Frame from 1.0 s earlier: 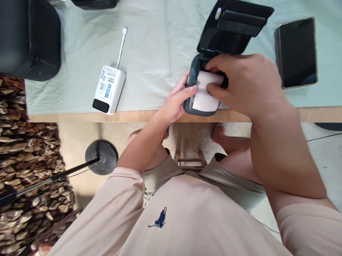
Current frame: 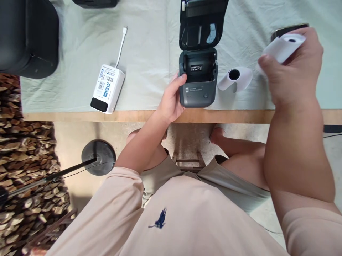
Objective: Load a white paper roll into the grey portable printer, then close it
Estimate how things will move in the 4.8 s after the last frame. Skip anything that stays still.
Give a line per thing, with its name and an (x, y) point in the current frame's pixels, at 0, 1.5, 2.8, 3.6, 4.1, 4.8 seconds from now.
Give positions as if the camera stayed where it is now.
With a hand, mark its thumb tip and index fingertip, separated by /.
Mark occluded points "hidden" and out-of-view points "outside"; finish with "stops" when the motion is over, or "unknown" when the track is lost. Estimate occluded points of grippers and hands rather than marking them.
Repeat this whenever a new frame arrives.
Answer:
grey portable printer: (198, 75) (200, 76) (202, 78) (205, 79) (204, 77) (204, 80)
white paper roll with narrow core: (282, 49) (265, 56) stops
white paper roll with wide black core: (233, 78) (297, 23) (203, 74) (207, 86) (204, 96) (202, 101)
left hand: (181, 72)/(194, 73) (188, 73)/(194, 74) (191, 74)/(195, 73) (201, 100)/(196, 74) (203, 95)/(194, 71) (186, 69)/(203, 66)
right hand: (251, 65)/(275, 44) (278, 34)/(273, 9) (205, 79)/(208, 82) (226, 69)/outside (215, 78)/(215, 65) (207, 81)/(212, 52)

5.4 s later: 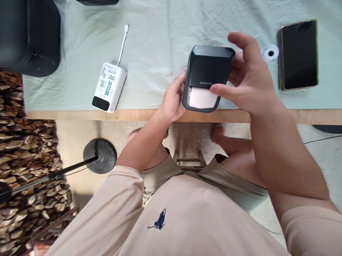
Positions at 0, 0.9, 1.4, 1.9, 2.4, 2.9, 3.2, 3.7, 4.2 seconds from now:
white paper roll with narrow core: (270, 53) (270, 53) (270, 53) (270, 53) (270, 53) (296, 38) (312, 29) (289, 26) (235, 42)
white paper roll with wide black core: (203, 98) (211, 86) (247, 61) (252, 80) (236, 88) stops
left hand: (187, 69)/(203, 64) (196, 77)/(202, 74) (185, 69)/(201, 74) (179, 68)/(201, 72) (180, 70)/(199, 75) (181, 70)/(195, 67) (182, 69)/(197, 66) (181, 70)/(196, 67) (183, 73)/(201, 63)
right hand: (205, 97)/(222, 41) (211, 88)/(209, 71) (237, 70)/(242, 51) (226, 92)/(238, 80) (231, 96)/(243, 73) unknown

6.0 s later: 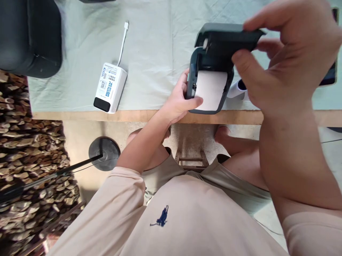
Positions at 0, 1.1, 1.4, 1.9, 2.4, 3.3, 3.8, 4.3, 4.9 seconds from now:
grey portable printer: (211, 75) (209, 81) (208, 81) (214, 76) (211, 76) (215, 79) (211, 77) (206, 72) (209, 73)
white paper roll with narrow core: (211, 85) (205, 104) (203, 104) (212, 100) (205, 99) (219, 83) (231, 68) (256, 64) (276, 61)
left hand: (204, 98)/(199, 70) (200, 76)/(202, 71) (197, 77)/(202, 70) (183, 71)/(201, 66) (180, 64)/(200, 64) (199, 77)/(210, 67) (199, 71)/(207, 68) (182, 67)/(203, 68) (192, 65)/(205, 71)
right hand: (231, 66)/(229, 31) (211, 93)/(209, 57) (209, 94)/(208, 64) (218, 80)/(218, 46) (211, 100)/(220, 50) (218, 77)/(218, 63) (233, 80)/(227, 56) unknown

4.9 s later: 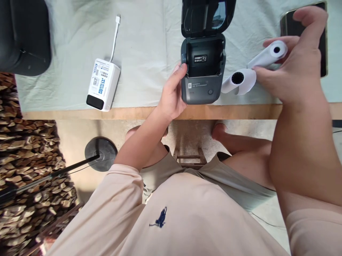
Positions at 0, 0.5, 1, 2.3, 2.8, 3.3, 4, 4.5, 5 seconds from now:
grey portable printer: (203, 68) (204, 68) (203, 67) (204, 71) (209, 72) (207, 68) (208, 75) stops
white paper roll with narrow core: (269, 55) (275, 50) stops
white paper roll with wide black core: (237, 81) (237, 81) hidden (206, 71) (210, 80) (206, 83) (203, 99) (208, 96) (203, 98)
left hand: (186, 60)/(199, 65) (188, 59)/(200, 62) (186, 61)/(198, 65) (193, 65)/(198, 66) (201, 87)/(199, 64) (200, 85)/(196, 65) (199, 67)/(201, 66) (189, 64)/(199, 64) (185, 66)/(192, 72)
right hand: (248, 76)/(281, 21) (218, 92)/(235, 69) unknown

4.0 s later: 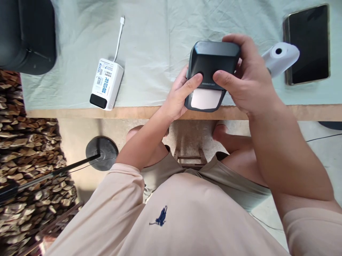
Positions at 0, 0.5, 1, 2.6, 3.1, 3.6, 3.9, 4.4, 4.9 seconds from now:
grey portable printer: (211, 75) (212, 74) (210, 75) (207, 70) (202, 68) stops
white paper roll with narrow core: (279, 58) (279, 58) (279, 58) (279, 58) (279, 58) (279, 58) (274, 54) (323, 10) outside
white paper roll with wide black core: (206, 99) (210, 97) (205, 98) hidden (238, 81) (238, 85) stops
left hand: (202, 68)/(204, 66) (192, 65)/(202, 65) (187, 66)/(195, 73) (188, 68)/(200, 70) (182, 66)/(196, 70) (181, 66)/(200, 66) (184, 64)/(199, 65) (185, 64)/(201, 67) (188, 65)/(199, 69)
right hand: (213, 82)/(218, 44) (215, 69)/(218, 34) (204, 95)/(225, 27) unknown

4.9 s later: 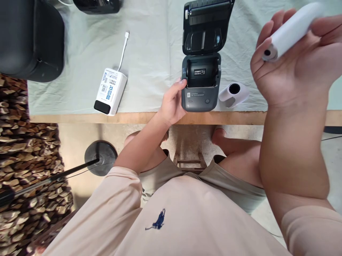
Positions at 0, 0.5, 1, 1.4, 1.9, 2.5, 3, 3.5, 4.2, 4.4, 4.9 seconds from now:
grey portable printer: (201, 79) (202, 80) (202, 80) (203, 82) (204, 83) (204, 83) (200, 80) (206, 83) (208, 84) (205, 86) (205, 86)
white paper roll with narrow core: (292, 33) (271, 37) (263, 44) (212, 67) (213, 71) (203, 77) (198, 78) (208, 88) (208, 103) (204, 107) (203, 105)
left hand: (187, 76)/(197, 79) (189, 78)/(194, 83) (190, 78)/(193, 83) (194, 79)/(195, 79) (199, 81)/(197, 78) (199, 78)/(197, 79) (201, 80)/(193, 81) (208, 106)/(196, 79) (205, 101)/(198, 78) (199, 84)/(201, 78) (198, 81)/(202, 77)
right hand: (289, 24)/(287, 16) (251, 45)/(278, 2) (238, 63)/(268, 28) (213, 78)/(213, 64) (219, 77)/(213, 70) (214, 70)/(210, 79) (201, 88)/(197, 98) (230, 61)/outside (216, 85)/(209, 60) (210, 92)/(206, 60) (211, 93)/(211, 66)

